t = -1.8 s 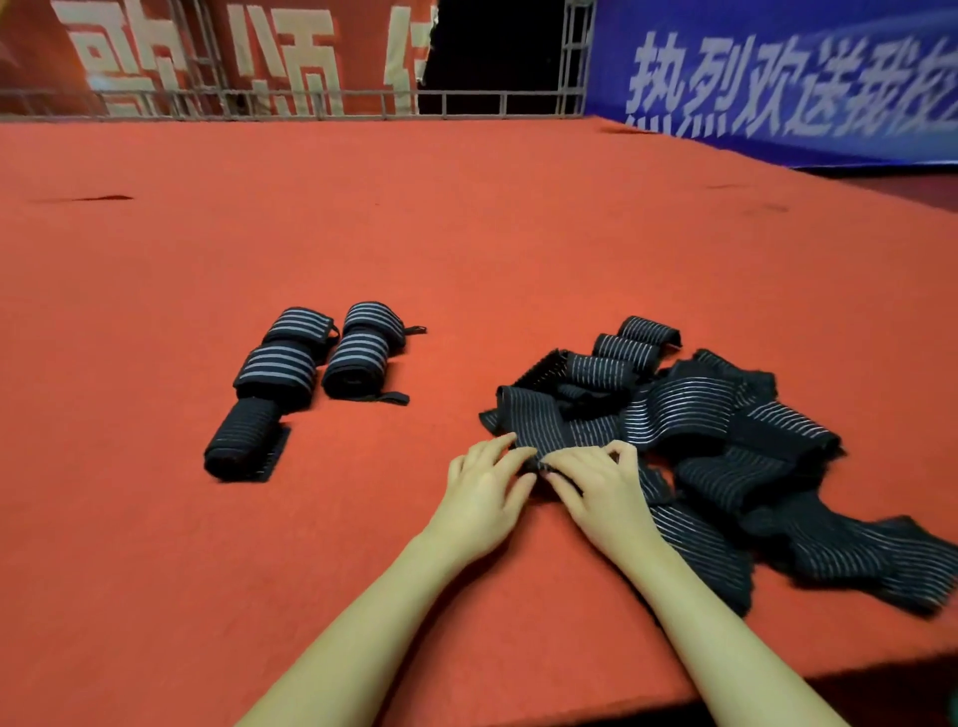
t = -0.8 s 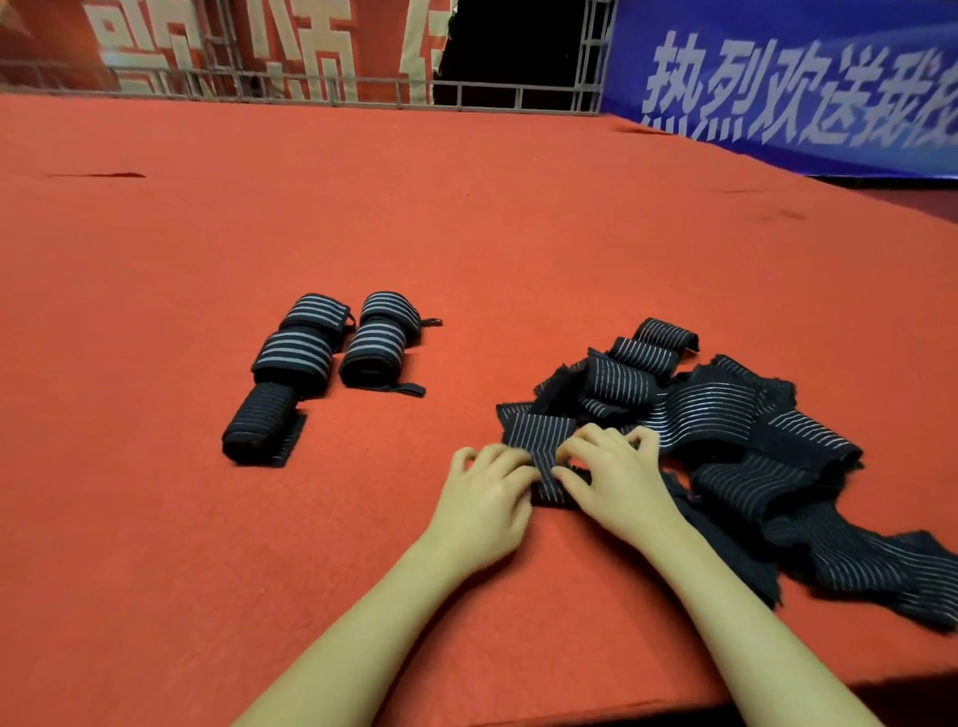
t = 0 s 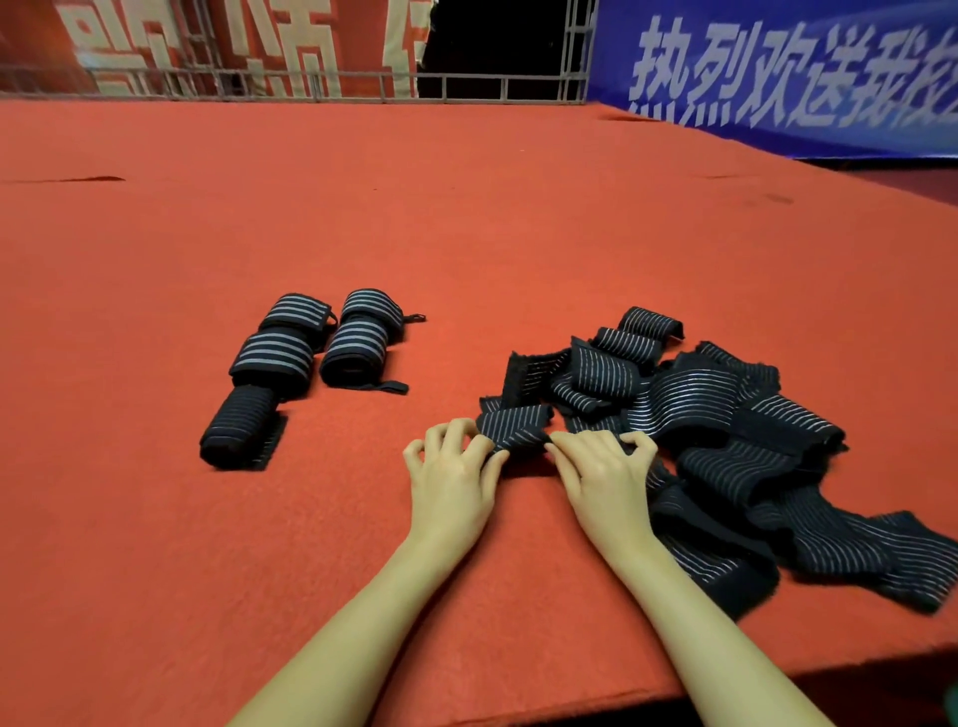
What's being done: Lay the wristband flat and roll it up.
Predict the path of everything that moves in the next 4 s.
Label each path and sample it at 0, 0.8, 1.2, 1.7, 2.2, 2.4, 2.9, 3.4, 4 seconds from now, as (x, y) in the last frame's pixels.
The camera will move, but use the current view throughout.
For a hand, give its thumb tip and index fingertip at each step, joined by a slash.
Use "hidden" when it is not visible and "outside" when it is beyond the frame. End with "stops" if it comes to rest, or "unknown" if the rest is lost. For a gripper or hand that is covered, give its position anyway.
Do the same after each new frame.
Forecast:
black striped wristband: (518, 427) (393, 474) (398, 483) (407, 472) (453, 481) (468, 477) (462, 478) (439, 395) (436, 379)
left hand: (500, 451)/(489, 457) (367, 495)/(380, 480) (357, 465)/(370, 455) (328, 476)/(348, 465) (435, 505)/(451, 483) (447, 501)/(457, 489) (429, 476)/(441, 465) (391, 344)/(406, 335) (378, 331)/(385, 317)
right hand: (553, 449)/(552, 454) (417, 479)/(402, 458) (418, 453)/(413, 438) (474, 409)/(469, 414) (494, 416)/(489, 419) (514, 412)/(510, 416) (519, 387)/(504, 377) (513, 309)/(482, 300) (514, 320)/(474, 314)

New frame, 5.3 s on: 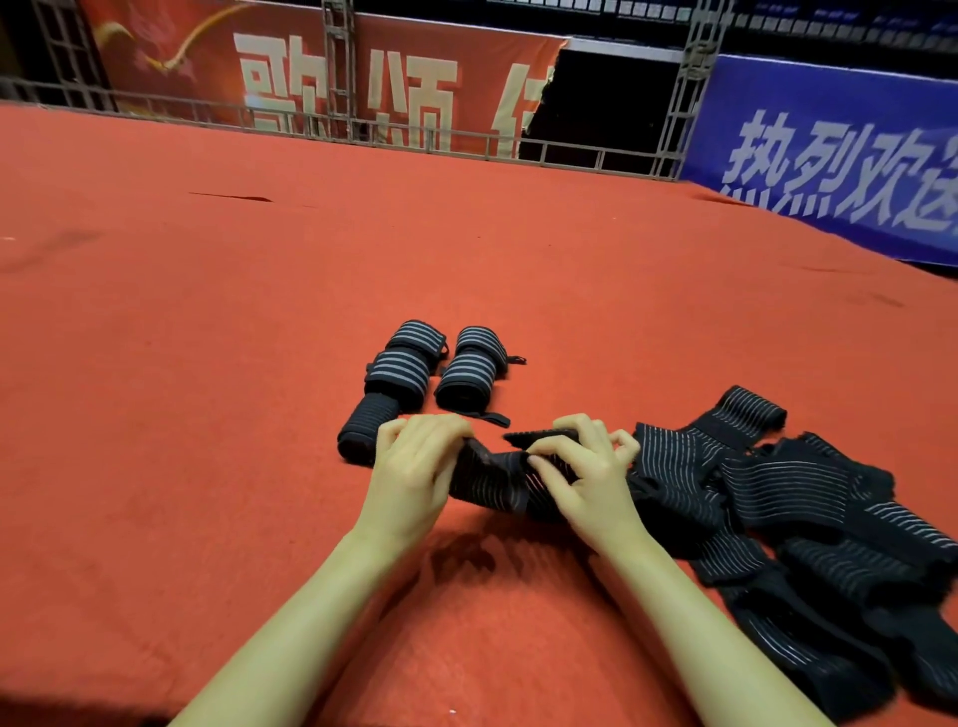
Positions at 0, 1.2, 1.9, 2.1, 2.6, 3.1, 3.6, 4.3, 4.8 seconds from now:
black striped wristband: (506, 480) (590, 470) (590, 467) (591, 467) (568, 452) (593, 411) (630, 359) (642, 347) (649, 252)
left hand: (446, 437)/(465, 427) (565, 403)/(565, 398) (565, 400)/(569, 372) (563, 398)/(572, 380) (537, 370)/(544, 360) (562, 298)/(568, 284) (609, 139)/(644, 91) (615, 130)/(612, 108) outside
right hand: (530, 449)/(525, 452) (620, 383)/(601, 358) (618, 394)/(604, 366) (620, 391)/(599, 381) (611, 428)/(594, 434) (615, 342)/(606, 331) (680, 197)/(670, 169) (687, 135)/(692, 89) outside

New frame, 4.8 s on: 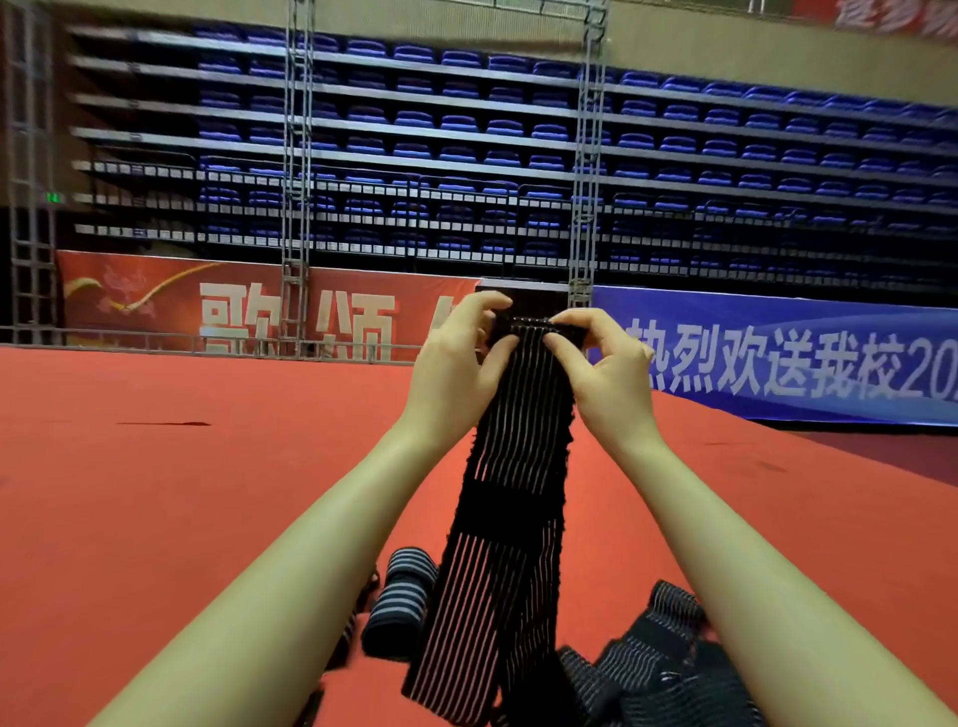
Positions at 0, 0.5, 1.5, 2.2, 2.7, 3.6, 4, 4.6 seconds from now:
black striped wristband: (509, 510) (503, 553) (497, 575) (493, 606) (477, 610) (464, 607) (462, 612) (458, 613)
left hand: (510, 335)/(505, 307) (497, 460)/(496, 470) (498, 456)/(482, 417) (473, 456)/(479, 447) (470, 474)/(472, 448) (450, 481)/(456, 458) (445, 485)/(448, 475) (447, 508)/(451, 496)
right hand: (548, 327)/(543, 313) (551, 390)/(550, 385) (543, 414)/(531, 400) (529, 454)/(523, 447) (522, 477)/(515, 457) (497, 484)/(496, 459) (498, 486)/(488, 472) (504, 502)/(494, 495)

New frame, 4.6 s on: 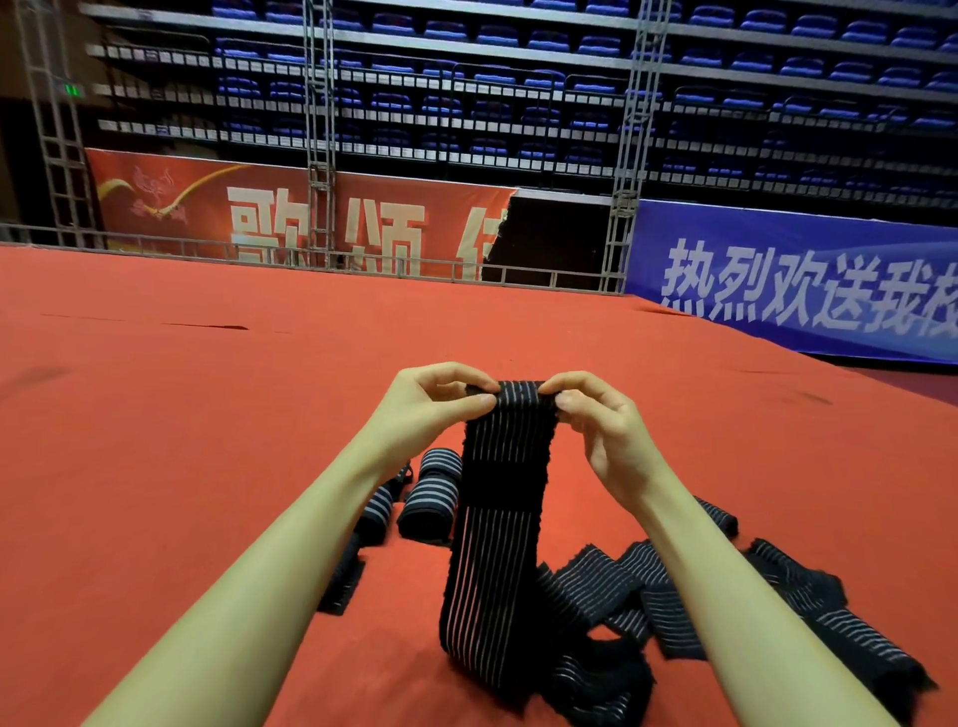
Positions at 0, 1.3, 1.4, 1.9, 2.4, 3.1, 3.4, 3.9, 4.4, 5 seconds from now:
black striped wristband: (501, 502) (506, 503) (506, 503) (506, 500) (511, 480) (523, 499) (523, 503) (513, 499) (515, 471) (516, 473)
left hand: (492, 404)/(498, 392) (489, 422)/(494, 382) (489, 424)/(494, 391) (487, 407)/(486, 388) (484, 388)/(481, 372) (480, 426)/(495, 403) (494, 436)/(499, 428) (497, 422)/(503, 405) (495, 393)/(500, 364) (488, 426)/(516, 404)
right hand: (552, 402)/(543, 394) (539, 411)/(536, 381) (539, 413)/(536, 402) (535, 426)/(551, 420) (531, 413)/(535, 420) (544, 437)/(531, 388) (555, 405)/(530, 402) (548, 426)/(538, 404) (526, 454)/(532, 415) (552, 409)/(541, 397)

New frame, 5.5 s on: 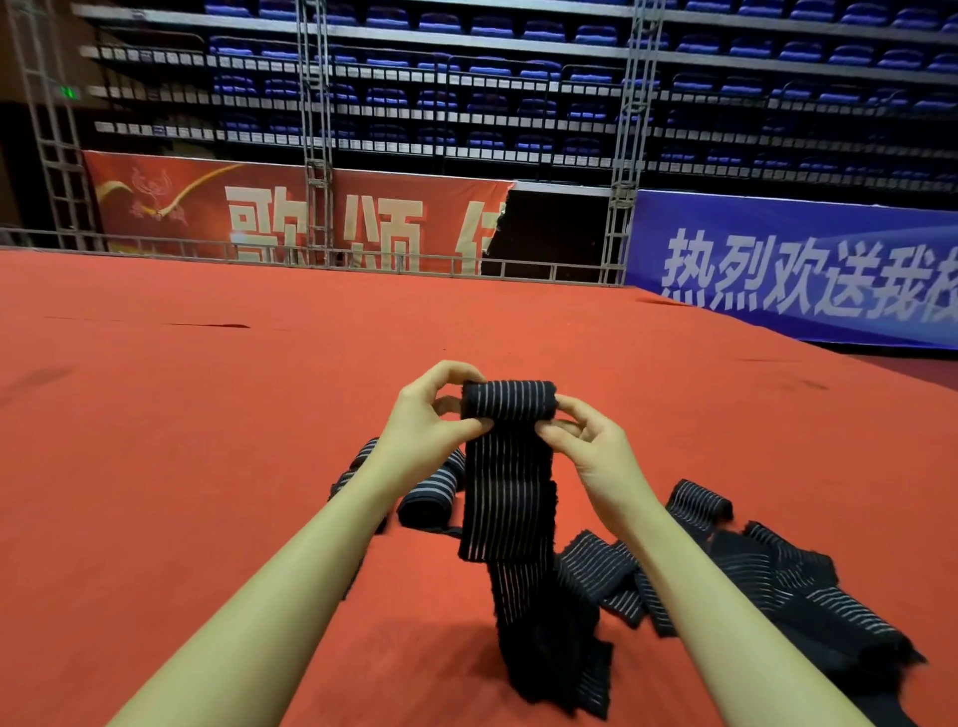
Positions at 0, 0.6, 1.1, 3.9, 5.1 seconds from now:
black striped wristband: (507, 457) (508, 470) (497, 485) (510, 555) (465, 511)
left hand: (486, 423)/(483, 386) (488, 432)/(485, 406) (478, 463)/(472, 435) (470, 561)/(471, 525) (446, 499)/(441, 474)
right hand: (534, 425)/(533, 392) (524, 441)/(523, 408) (515, 448)/(510, 430) (536, 502)/(528, 500) (486, 488)/(483, 473)

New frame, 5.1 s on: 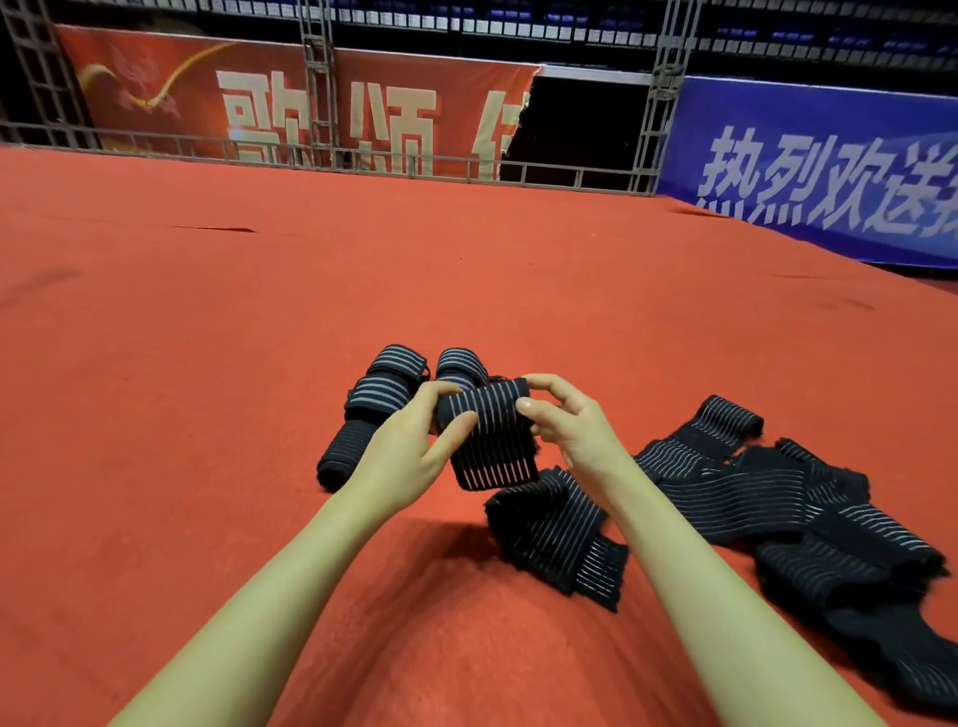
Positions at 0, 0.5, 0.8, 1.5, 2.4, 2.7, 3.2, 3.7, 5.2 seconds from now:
black striped wristband: (488, 427) (488, 454) (480, 450) (422, 461) (385, 456) stops
black striped wristband: (561, 528) (561, 528) (561, 528) (561, 528) (561, 528) (534, 519) (578, 523) (569, 525) (525, 536)
left hand: (472, 413)/(465, 388) (481, 464)/(480, 430) (472, 472)/(464, 418) (422, 501)/(407, 457) (421, 487)/(414, 471) (495, 513)/(498, 495) (513, 525)/(514, 505) (525, 525)/(522, 496) (480, 534)/(475, 507)
right hand: (514, 404)/(512, 388) (509, 446)/(502, 413) (502, 456)/(499, 425) (433, 464)/(433, 436) (461, 468)/(456, 453) (535, 503)/(540, 493) (581, 502)/(576, 507) (569, 509)/(562, 479) (518, 534)/(521, 502)

